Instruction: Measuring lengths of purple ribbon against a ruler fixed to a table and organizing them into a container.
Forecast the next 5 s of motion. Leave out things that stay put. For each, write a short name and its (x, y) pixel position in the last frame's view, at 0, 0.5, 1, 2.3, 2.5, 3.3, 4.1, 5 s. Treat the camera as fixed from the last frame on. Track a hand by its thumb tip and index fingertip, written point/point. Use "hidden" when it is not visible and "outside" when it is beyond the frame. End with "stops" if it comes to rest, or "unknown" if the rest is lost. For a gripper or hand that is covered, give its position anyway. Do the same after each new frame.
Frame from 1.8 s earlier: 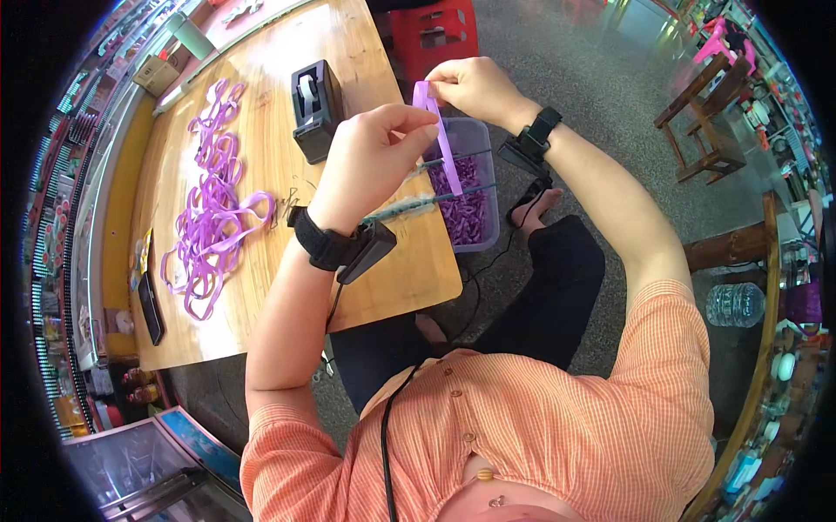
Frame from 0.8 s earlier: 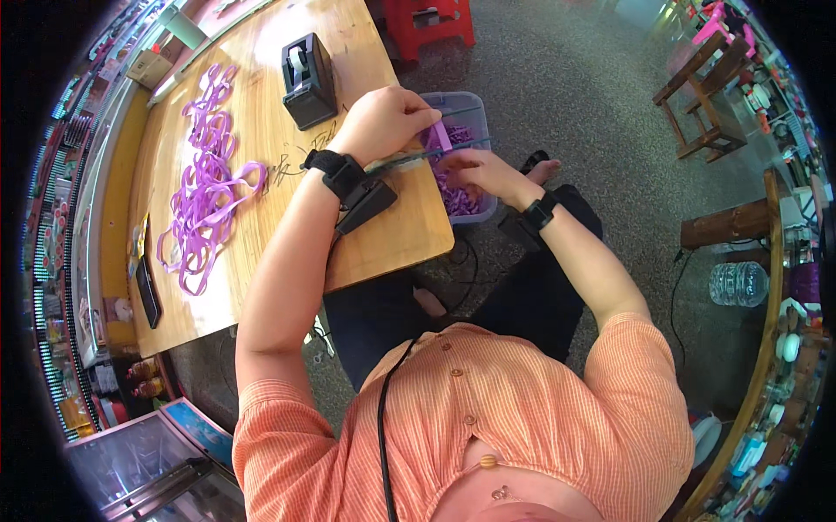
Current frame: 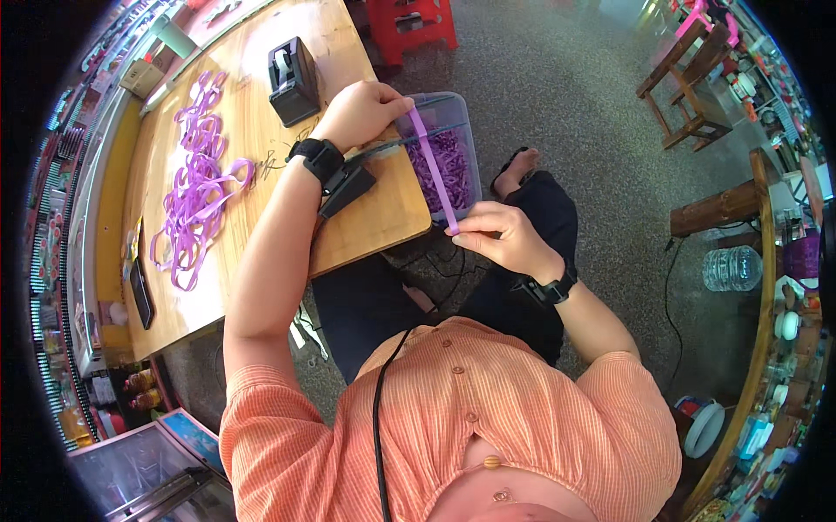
purple ribbon loop: (434, 170) (419, 100) (412, 107) (424, 123) (416, 125) (417, 120) (422, 123) hidden
piece of clear tape: hidden hidden hidden hidden hidden hidden (290, 71) (301, 98)
left hand: (411, 102)/(401, 106) (403, 97)/(398, 103) (381, 81)/(384, 89) (409, 104)/(404, 109) (410, 105)/(403, 112) (417, 123)/(417, 145) (437, 138)/(439, 158) (454, 158)/(433, 172)
right hand: (461, 241)/(456, 234) (425, 112)/(413, 84) (400, 85)/(397, 72) (430, 123)/(411, 110) (423, 142)/(414, 142) (431, 143)/(423, 148) (291, 73)/(306, 74) (304, 99)/(312, 105)

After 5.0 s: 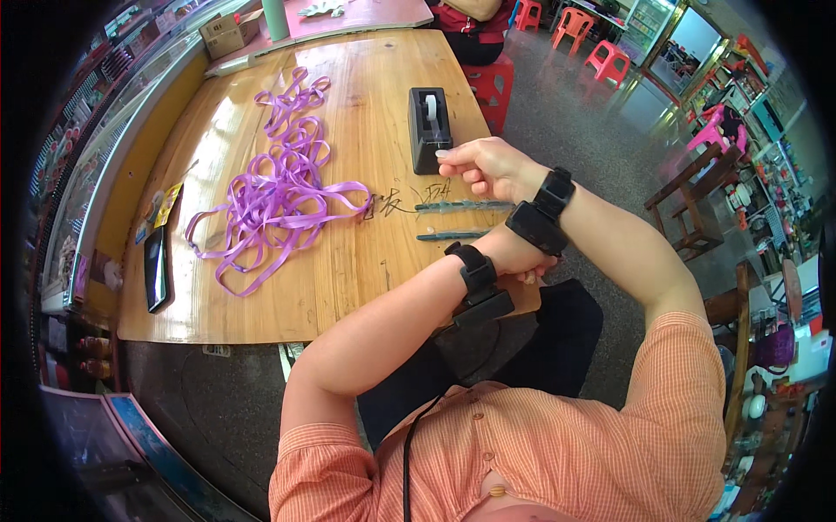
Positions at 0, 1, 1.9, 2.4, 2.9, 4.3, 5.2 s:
piece of clear tape: (438, 153) (530, 215) hidden hidden hidden hidden hidden
left hand: (559, 257)/(546, 265) (548, 262)/(532, 244) (545, 260)/(529, 240) (545, 260)/(531, 246) (547, 260)/(524, 237) (543, 258)/(531, 243) (372, 142)/(370, 140)
right hand: (441, 155)/(445, 164) (539, 216)/(535, 216) (544, 210)/(545, 199) (531, 222)/(524, 224) (546, 219)/(526, 224) (529, 208)/(516, 217) (539, 214)/(539, 204)

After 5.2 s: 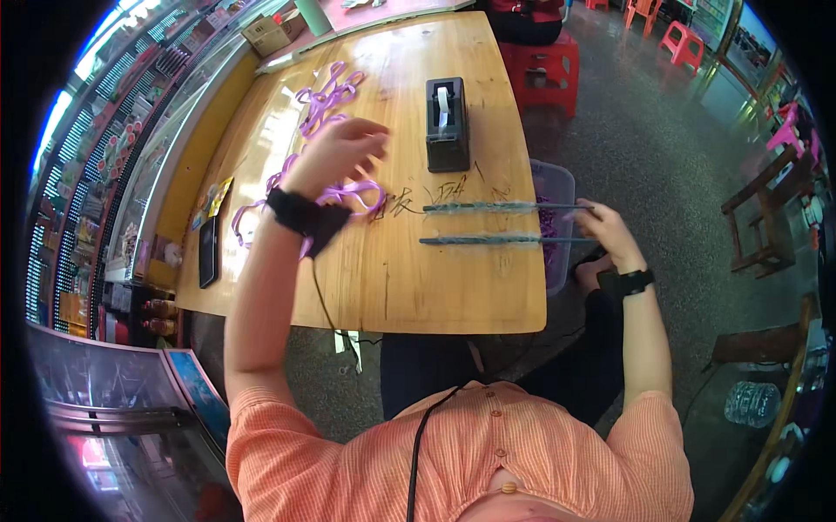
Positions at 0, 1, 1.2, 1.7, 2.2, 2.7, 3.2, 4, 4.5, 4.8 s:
purple ribbon loop: hidden hidden hidden hidden (302, 163) (215, 179) (552, 323) (577, 336) (591, 309) (615, 280)
pile of purple ribbons: (311, 176) (332, 191) (335, 208) (338, 205) (318, 200) stops
left hand: (385, 142)/(388, 139) (322, 171)/(326, 168) (324, 192)/(323, 188) (337, 158)/(322, 154) (284, 141)/(286, 140) (165, 80)/(189, 62) (485, 305)/(475, 297) (545, 319)/(533, 334) (558, 313)/(544, 322) (585, 340)/(589, 326)
right hand: (584, 215)/(587, 202) (571, 383)/(563, 364) outside outside (527, 395)/(530, 367) (514, 379)/(509, 351) (583, 359)/(563, 351) (592, 355)/(591, 335) (633, 305)/(629, 295) (630, 260)/(627, 250)

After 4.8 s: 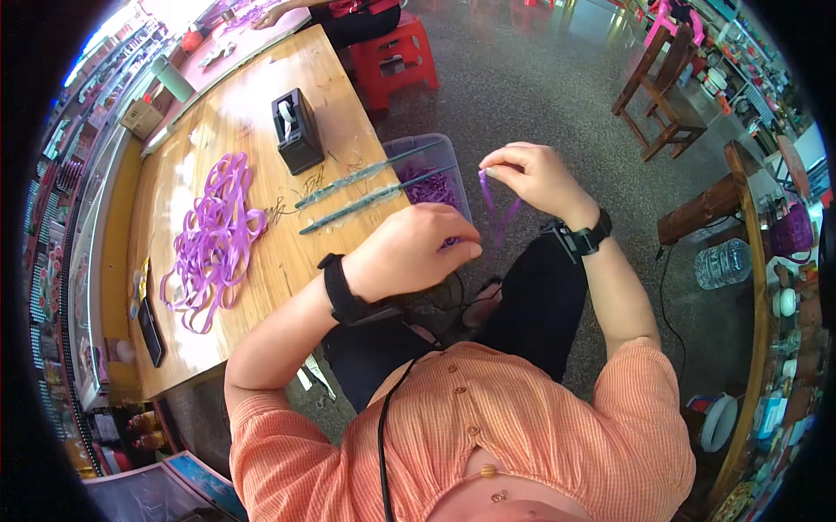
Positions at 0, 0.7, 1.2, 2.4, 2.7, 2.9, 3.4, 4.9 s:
purple ribbon loop: (489, 193) (430, 146) (450, 160) (451, 138) (424, 146) (417, 149) (418, 140) (431, 230)
left hand: (471, 251)/(471, 238) (395, 170)/(393, 168) (399, 170)/(397, 171) (417, 125)/(425, 138) (423, 145)/(425, 153) (419, 162)/(422, 173) (418, 156)/(417, 158) (400, 170)/(406, 158)
right hand: (493, 168)/(487, 163) (428, 139)/(417, 140) (454, 137)/(456, 135) (441, 111)/(431, 108) (421, 128)/(412, 127) (413, 130)/(402, 130) (409, 131)/(397, 131) (449, 297)/(448, 305)

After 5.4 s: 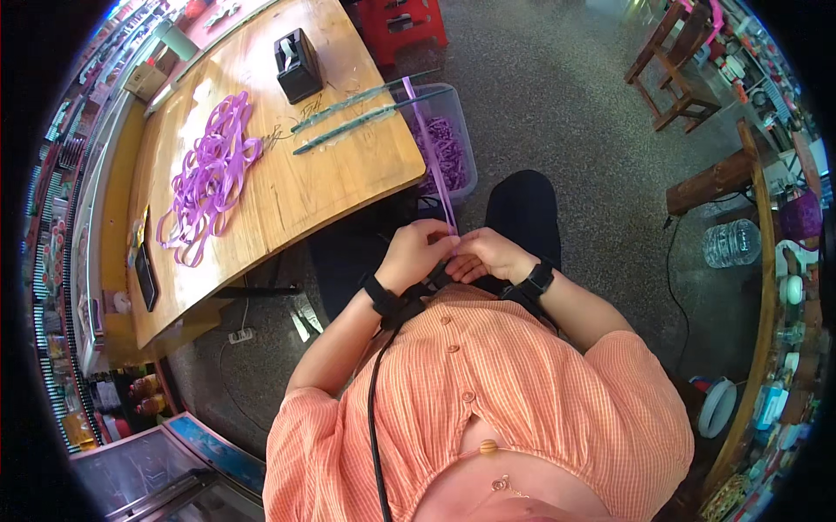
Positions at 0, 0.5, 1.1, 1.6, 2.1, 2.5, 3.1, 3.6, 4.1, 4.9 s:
purple ribbon loop: (431, 157) (430, 162) (429, 165) (431, 169) (432, 172) (435, 168) stops
left hand: (451, 238)/(448, 236) (443, 243)/(447, 243) (455, 234)/(457, 238) (457, 234)/(447, 244) (467, 240)/(459, 248) (477, 249)/(471, 258) (482, 244)/(478, 256) stops
right hand: (451, 248)/(445, 258) (452, 237)/(449, 247) (449, 250)/(447, 262) (453, 195)/(448, 198) (418, 127)/(411, 129) (417, 114)/(412, 114) (411, 100)/(403, 104) (415, 111)/(411, 117) (432, 124)/(428, 134) (415, 105)/(406, 107)

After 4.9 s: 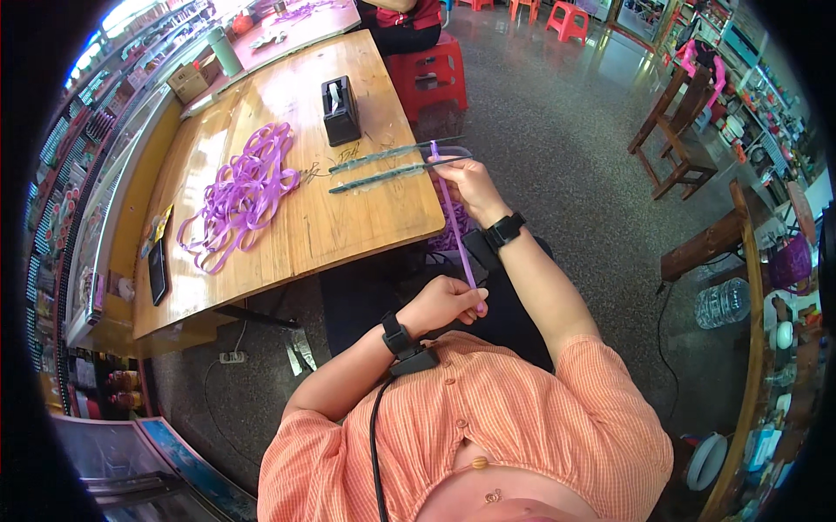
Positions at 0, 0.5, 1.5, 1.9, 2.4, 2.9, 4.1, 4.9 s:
purple ribbon loop: (455, 224) (460, 226) (441, 118) (433, 146) (436, 166) (438, 165) (437, 131) (436, 163)
left hand: (487, 292)/(483, 311) (490, 301)/(485, 316) (415, 115)/(416, 88) (420, 106)/(419, 101) (431, 143)/(424, 145) (433, 144)/(426, 146) (423, 121)/(419, 127) (430, 145)/(429, 146)
right hand: (438, 166)/(430, 166) (440, 169)/(436, 174) (441, 96)/(433, 88) (424, 124)/(422, 124) (437, 186)/(440, 201) (430, 184)/(431, 181) (435, 119)/(428, 109) (426, 137)/(423, 141)

